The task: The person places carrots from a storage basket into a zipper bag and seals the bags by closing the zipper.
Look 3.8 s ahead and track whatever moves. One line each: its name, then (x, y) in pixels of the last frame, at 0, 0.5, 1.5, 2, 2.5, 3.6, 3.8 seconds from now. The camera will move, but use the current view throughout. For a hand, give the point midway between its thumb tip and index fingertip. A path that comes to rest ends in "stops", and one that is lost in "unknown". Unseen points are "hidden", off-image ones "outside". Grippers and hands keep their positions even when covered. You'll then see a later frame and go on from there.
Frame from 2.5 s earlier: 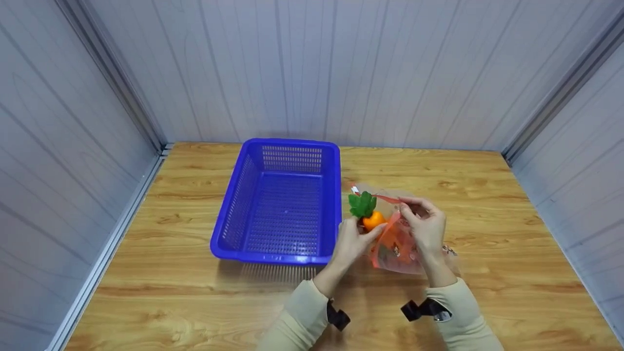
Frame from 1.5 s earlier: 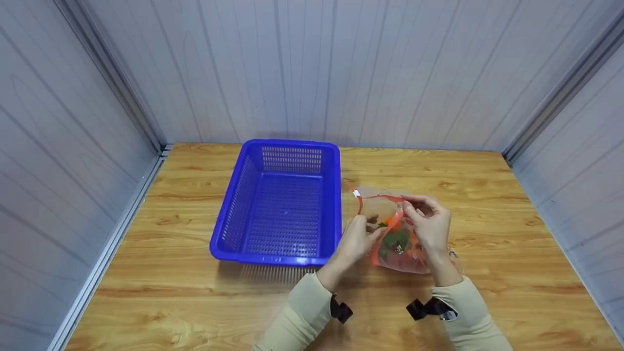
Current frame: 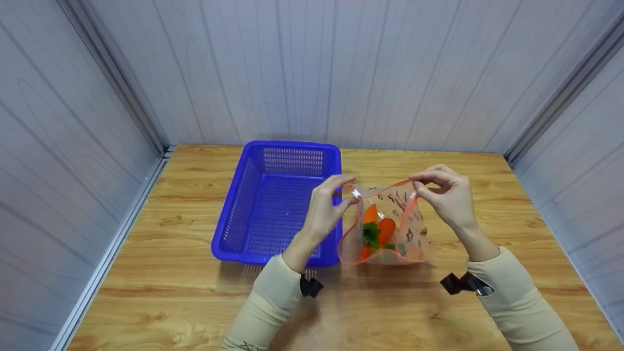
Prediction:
clear zipper bag with red trim: (388, 224) (391, 224) (407, 207) (410, 208) (409, 209) (406, 208) (404, 208)
left hand: (355, 187) (356, 193) (372, 175) (372, 176) (372, 179) (359, 176) (356, 176)
right hand: (410, 179) (410, 172) (413, 174) (383, 176) (373, 177) (398, 174) (410, 174)

